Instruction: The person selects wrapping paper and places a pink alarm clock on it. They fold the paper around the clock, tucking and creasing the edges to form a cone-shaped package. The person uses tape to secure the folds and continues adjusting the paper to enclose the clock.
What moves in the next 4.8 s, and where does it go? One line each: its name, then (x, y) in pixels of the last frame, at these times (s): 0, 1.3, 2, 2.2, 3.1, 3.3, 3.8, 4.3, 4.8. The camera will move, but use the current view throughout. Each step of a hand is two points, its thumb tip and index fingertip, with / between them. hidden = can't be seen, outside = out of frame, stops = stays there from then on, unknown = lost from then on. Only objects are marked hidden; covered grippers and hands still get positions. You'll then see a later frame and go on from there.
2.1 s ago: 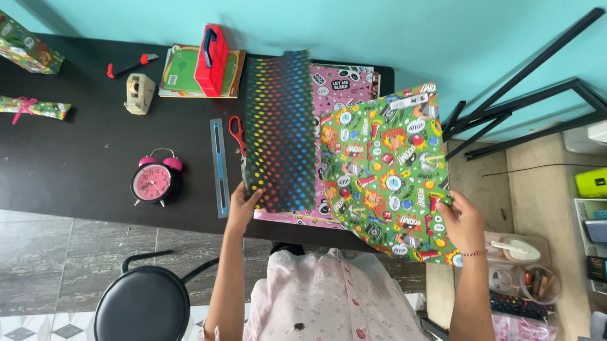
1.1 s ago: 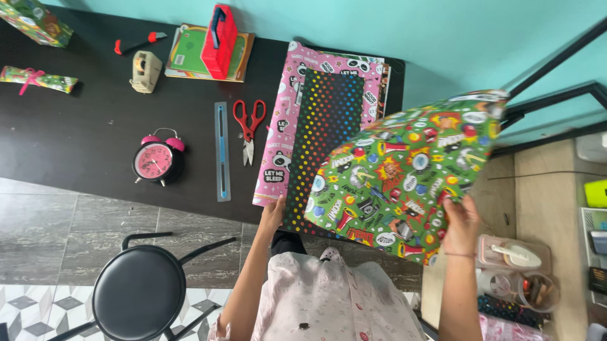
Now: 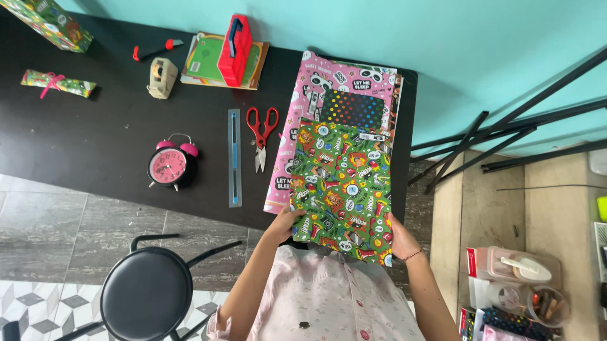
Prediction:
green comic-print wrapping paper: (341, 189) (429, 186) (422, 181) (421, 180) (426, 176) (427, 178) (428, 172) (387, 181) (401, 180)
black polka-dot wrapping paper: (353, 111) (433, 95) (419, 86) (416, 88) (420, 79) (425, 78) (420, 57) (412, 104) (427, 101)
pink panda wrapping paper sheet with white back: (305, 104) (305, 104) (305, 104) (305, 104) (296, 123) (296, 131) (309, 152) (324, 148) (324, 148)
left hand: (304, 211)/(307, 206) (328, 208)/(313, 179) (335, 196)/(336, 184) (339, 209)/(334, 196) (337, 196)/(328, 186) (315, 175)/(307, 162) (318, 183)/(309, 157) (323, 213)/(319, 180) (329, 223)/(317, 183)
right hand: (390, 213)/(373, 213) (454, 218)/(457, 213) (447, 213)/(452, 210) (444, 212)/(448, 206) (449, 214)/(451, 211) (448, 217)/(450, 213) (450, 213)/(456, 202) (400, 207)/(405, 201) (414, 205)/(419, 200)

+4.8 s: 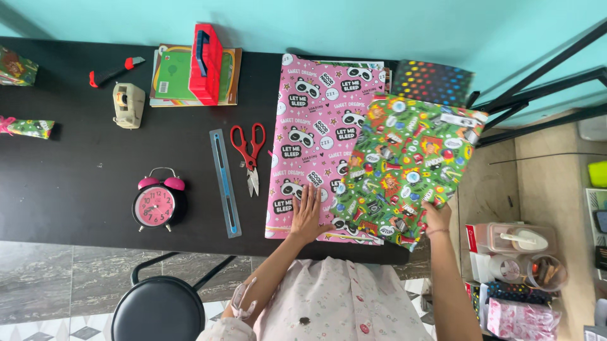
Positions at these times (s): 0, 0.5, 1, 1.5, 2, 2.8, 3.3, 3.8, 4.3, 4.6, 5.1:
green comic-print wrapping paper: (406, 170) (423, 199) (397, 172) (360, 176) (382, 191) stops
black polka-dot wrapping paper: (432, 83) (429, 127) (388, 67) (376, 97) (390, 106) stops
pink panda wrapping paper sheet with white back: (321, 147) (307, 150) (257, 129) (240, 122) (239, 120) (260, 139) (265, 136) (269, 172) (230, 228) (179, 244) (82, 258)
left hand: (335, 228)/(317, 188) (288, 201)/(287, 190) (216, 214)/(214, 200) (260, 221)/(256, 218) (271, 222)/(269, 219) (286, 245)/(283, 241) (298, 240)/(295, 238) (271, 281)/(267, 272) (103, 322)/(111, 326) outside outside
right hand: (421, 197)/(426, 190) (438, 228)/(441, 215) (421, 213)/(423, 196) (383, 197)/(388, 187) (333, 239)/(352, 203) (326, 250)/(339, 220) (335, 236)/(335, 209) (346, 226)/(343, 202) (342, 231)/(340, 206) (337, 241)/(327, 215) (261, 247)/(260, 225)

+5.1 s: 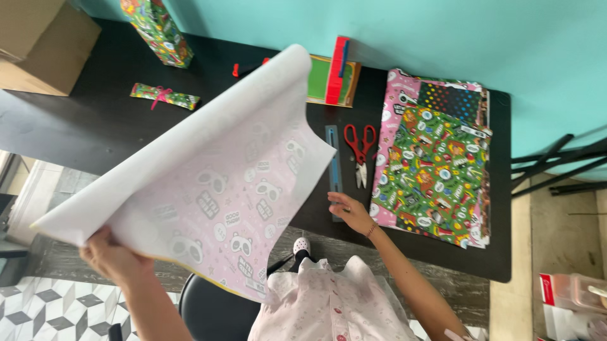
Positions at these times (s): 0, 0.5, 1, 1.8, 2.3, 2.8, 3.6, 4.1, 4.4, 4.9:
pink panda wrapping paper sheet with white back: (218, 180) (221, 164) (211, 158) (224, 187) (160, 191) (161, 102) (279, 125) (275, 124) (262, 106) (262, 106)
slim green wrapped gift with pink bow: (164, 96) (164, 96) (164, 96) (164, 96) (164, 96) (164, 96) (164, 96) (164, 96) (164, 96) (159, 107)
left hand: (102, 229)/(87, 228) (111, 179)/(109, 170) (113, 174)/(110, 164) (84, 231)/(87, 220) (17, 190)/(4, 172) outside (168, 187)/(168, 173) (184, 185)/(192, 165) (174, 167)/(165, 150) (153, 119)/(154, 97)
right hand: (332, 210)/(330, 195) (312, 213)/(314, 207) (259, 249)/(257, 218) (368, 231)/(365, 230) (361, 192)/(361, 187) (375, 91)/(377, 87) (380, 228)/(379, 206) (330, 150)/(331, 137) (221, 140)/(219, 132) (187, 87)/(200, 63)

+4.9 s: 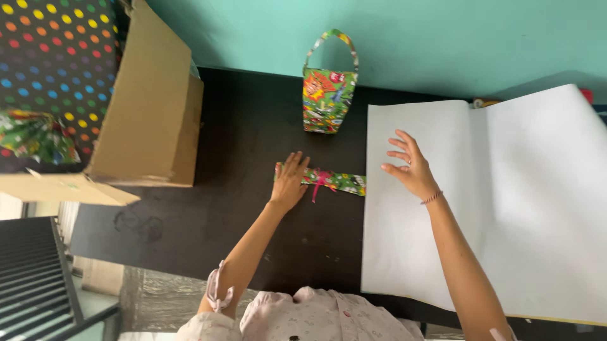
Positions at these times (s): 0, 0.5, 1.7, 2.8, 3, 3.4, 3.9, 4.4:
green comic-print gift bag with handle: (327, 99) (337, 105) (346, 105) (349, 106) (354, 103) (355, 103) (365, 102) (393, 105)
slim green wrapped gift with pink bow: (322, 179) (313, 171) stops
cardboard box holding wrapped gifts: (104, 104) (104, 104) (96, 102) (118, 95) (121, 95) (113, 89) (135, 104) (135, 104)
thin gold ribbon: hidden hidden hidden (253, 74) (253, 74) (253, 74) (253, 74) (276, 65)
left hand: (303, 186)/(307, 159) (296, 193)/(293, 174) (180, 108)/(160, 100) (83, 141)/(52, 134) (87, 151)/(56, 149) (89, 153)/(59, 141) (261, 178)/(261, 171) (291, 81)/(274, 65)
right hand: (382, 167)/(397, 132) (350, 124)/(370, 79) (352, 127)/(367, 99) (360, 126)/(376, 94) (366, 123)/(382, 95) (367, 123)/(383, 96) (374, 125)/(391, 100) (399, 134)/(406, 117)

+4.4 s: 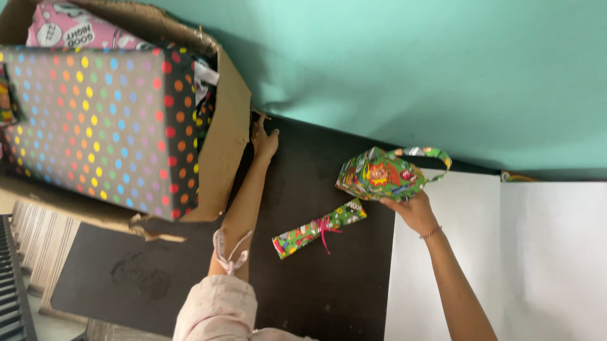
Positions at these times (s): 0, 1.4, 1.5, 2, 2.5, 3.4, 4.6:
green comic-print gift bag with handle: (379, 176) (366, 184) (362, 186) (353, 192) (328, 172) (299, 204) (289, 224)
slim green wrapped gift with pink bow: (320, 227) (320, 227) (320, 227) (320, 227) (320, 227) (306, 263) (331, 228)
thin gold ribbon: (263, 115) (227, 273) (218, 280) (200, 277) (219, 327) outside outside
left hand: (277, 130)/(261, 113) outside outside (208, 258)/(202, 253) (237, 318)/(234, 303) (291, 252)/(261, 213) (307, 260)/(262, 236)
right hand: (382, 201)/(389, 184) (370, 204)/(383, 178) (367, 206)/(380, 180) (360, 213)/(369, 190) (336, 193)/(343, 172) (328, 258)/(324, 223) (321, 238)/(343, 215)

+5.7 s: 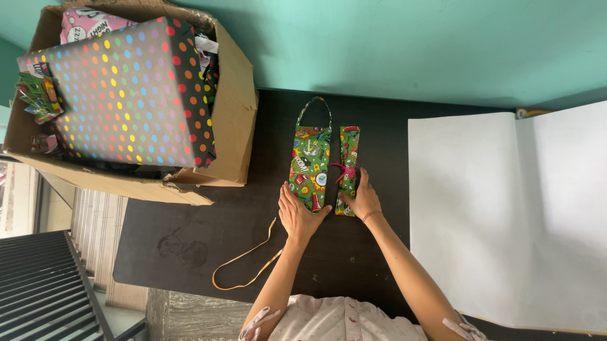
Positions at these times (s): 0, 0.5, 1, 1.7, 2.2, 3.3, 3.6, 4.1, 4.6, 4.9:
pink panda wrapping paper sheet with white back: (526, 218) (526, 218) (526, 218) (526, 218) (526, 218) (522, 221) (558, 222) outside (490, 180) (417, 164)
thin gold ribbon: (242, 265) (242, 265) (243, 282) outside (513, 335) outside outside hidden outside outside
left hand: (330, 208)/(283, 183) (291, 213)/(274, 194) (271, 257)/(268, 257) (410, 275)/(408, 268) (397, 265)/(396, 257) outside/(514, 301) outside/(523, 316) (505, 328)/(577, 320) (390, 300)/(421, 288) (347, 281)/(368, 266)
right hand: (338, 195)/(365, 168) (356, 213)/(376, 188) (390, 231)/(402, 212) (391, 283)/(379, 265) (477, 277)/(460, 276) outside outside outside (574, 339)/(571, 336) outside

